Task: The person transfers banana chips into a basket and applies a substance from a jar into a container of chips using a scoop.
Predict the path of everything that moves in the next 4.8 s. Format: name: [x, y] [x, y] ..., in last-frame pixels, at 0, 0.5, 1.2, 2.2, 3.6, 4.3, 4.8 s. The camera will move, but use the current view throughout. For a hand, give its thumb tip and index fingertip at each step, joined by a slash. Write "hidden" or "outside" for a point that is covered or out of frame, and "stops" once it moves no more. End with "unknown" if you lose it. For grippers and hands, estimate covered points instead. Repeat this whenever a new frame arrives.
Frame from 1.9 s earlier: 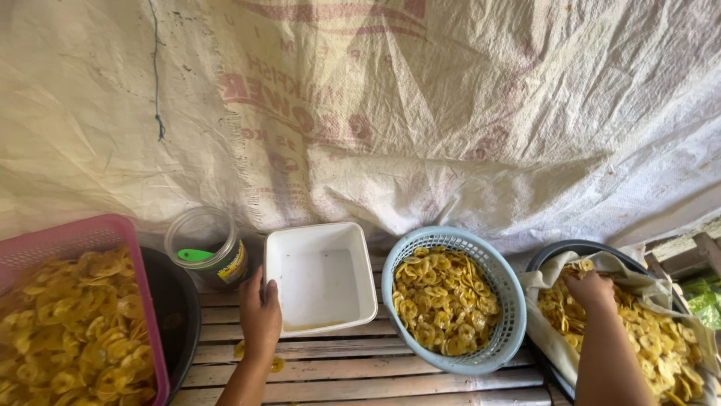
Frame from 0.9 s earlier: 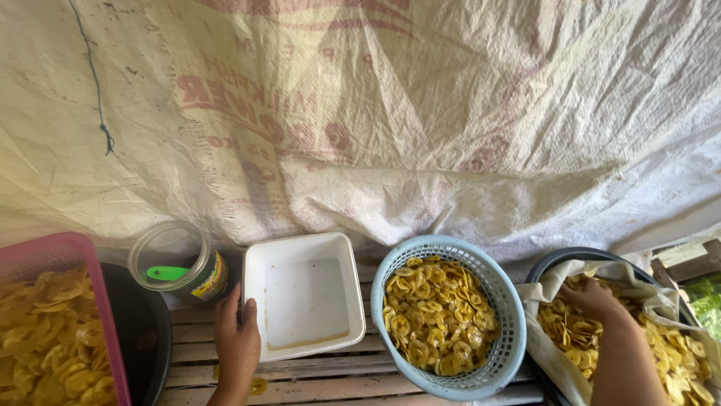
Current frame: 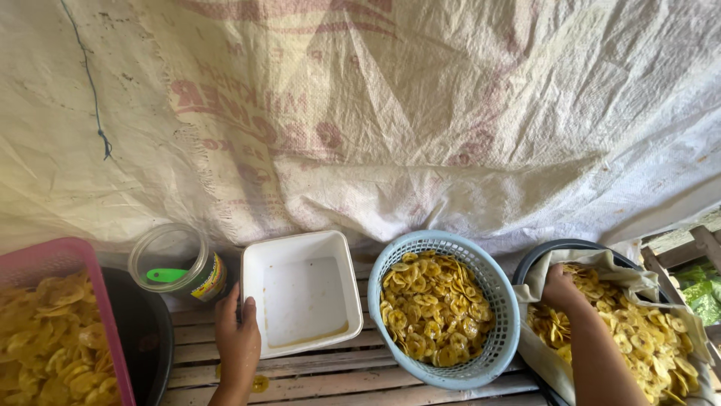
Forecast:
handful of banana chips: hidden hidden [602, 277] [304, 299] stops
right hand: [522, 287]/[551, 260] [533, 289]/[548, 272] [587, 278]/[593, 272] [323, 261]/[325, 246] [552, 287]/[604, 282] [539, 306]/[563, 280] [534, 303]/[554, 278]

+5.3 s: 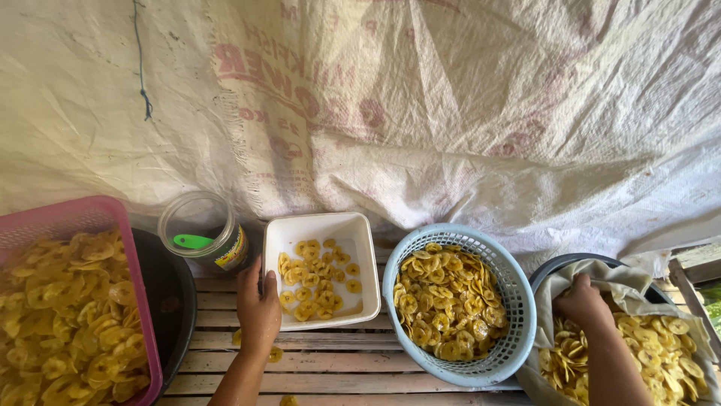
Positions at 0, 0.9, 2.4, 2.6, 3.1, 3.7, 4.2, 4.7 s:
handful of banana chips: hidden [557, 283] [334, 244] [321, 257] hidden hidden hidden hidden
right hand: [551, 300]/[579, 279] [543, 297]/[558, 275] [330, 261]/[336, 231] [324, 263]/[327, 238] [566, 264]/[567, 258] [546, 311]/[556, 297] [557, 301]/[559, 287] [611, 298]/[618, 287]

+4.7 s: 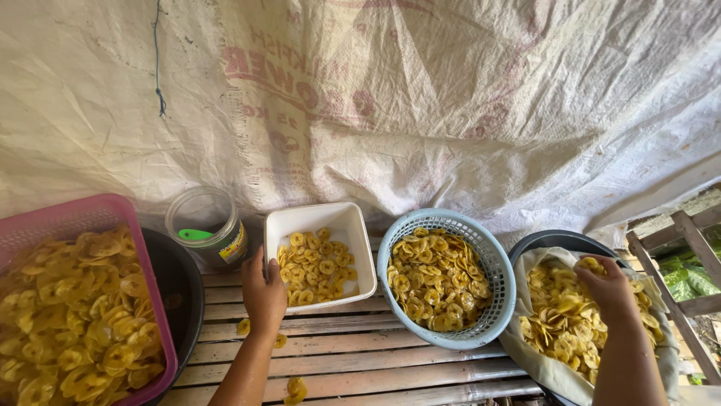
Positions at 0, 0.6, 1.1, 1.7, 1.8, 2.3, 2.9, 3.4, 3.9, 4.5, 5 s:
clear plastic jar with yellow label: [208, 228] [208, 228] [208, 228] [208, 228] [208, 228] [208, 228] [221, 230] [250, 232] [254, 230] [251, 235] [252, 236]
green plastic scoop: [197, 235] [197, 235] [197, 235] [197, 235] [197, 235] [197, 235] [197, 235] [251, 248] [254, 246] [288, 229] [351, 253]
handful of banana chips: [591, 267] [495, 224] hidden hidden hidden hidden hidden hidden hidden hidden hidden
left hand: [274, 260]/[264, 246] [275, 260]/[265, 246] [280, 262]/[270, 247] [279, 264]/[268, 249] [279, 264]/[268, 250] [286, 265]/[274, 252] [195, 205]/[192, 205] [235, 215]/[239, 203] stops
right hand: [576, 266]/[581, 257] [487, 225]/[489, 216] [345, 251]/[345, 235] [405, 318]/[409, 306] [406, 319]/[411, 307] [363, 284]/[367, 265] [231, 227]/[217, 216] [261, 246]/[255, 236] [252, 244]/[255, 238] [336, 230]/[330, 227] [378, 270]/[373, 258]

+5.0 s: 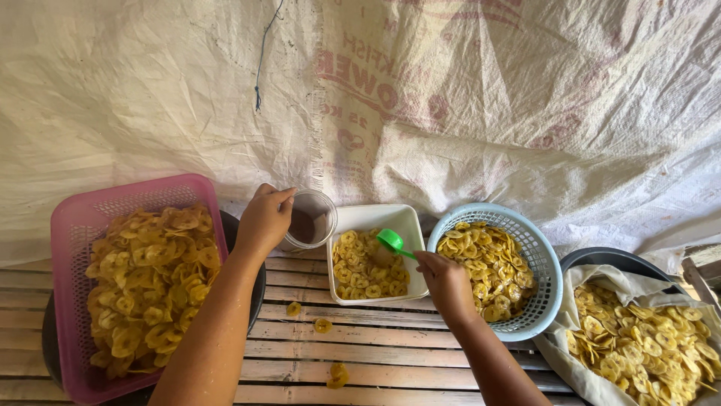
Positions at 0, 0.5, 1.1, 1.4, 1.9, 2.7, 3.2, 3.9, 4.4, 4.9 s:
clear plastic jar with yellow label: [306, 220] [308, 220] [307, 221] [308, 219] [307, 219] [304, 219] [304, 218] [294, 216] [268, 212] [261, 206]
green plastic scoop: [397, 244] [314, 214] [305, 223] [324, 216] [397, 240] [297, 229] [360, 205] [302, 203] [256, 219] [256, 219]
left hand: [292, 198]/[296, 190] [293, 199]/[297, 191] [294, 198]/[298, 189] [294, 198]/[298, 189] [292, 196]/[296, 188] [293, 196]/[297, 187] [292, 194]/[297, 187] [271, 188]/[277, 181] [249, 183]/[235, 166] [277, 217]/[270, 204]
right hand: [422, 262]/[417, 250] [347, 218]/[339, 210] [319, 212]/[316, 208] [372, 212]/[366, 209] [426, 258]/[421, 247] [305, 218]/[304, 218] [410, 203]/[405, 200] [336, 215]/[331, 202] [413, 259]/[422, 241] [422, 274]/[427, 257]

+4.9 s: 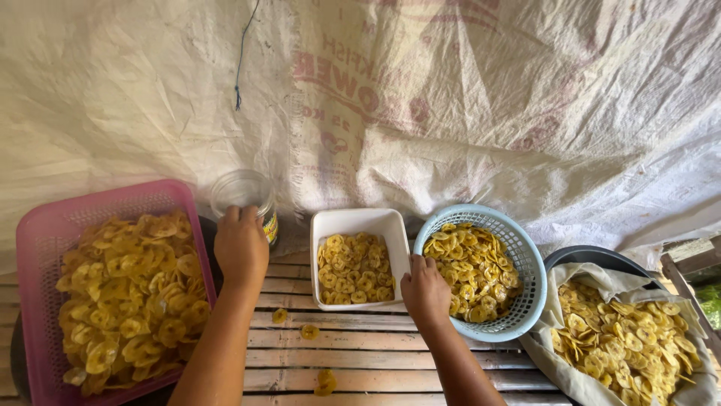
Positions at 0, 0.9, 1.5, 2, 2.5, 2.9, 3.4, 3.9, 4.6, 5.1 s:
white square plastic container: [360, 258] [362, 241] [363, 249] [369, 248] [371, 248] [370, 254] [369, 259] [369, 256] [369, 246] [371, 246]
left hand: [263, 220]/[255, 206] [312, 251]/[310, 236] [311, 259]/[308, 244] [314, 262]/[311, 246] [313, 260]/[311, 242] [316, 259]/[316, 243] stops
right hand: [409, 274]/[414, 257] [415, 258]/[425, 228] [414, 271]/[422, 244] [418, 273]/[424, 246] [419, 271]/[424, 242] [422, 266]/[425, 240] [421, 272]/[424, 245] [421, 273]/[424, 246] stops

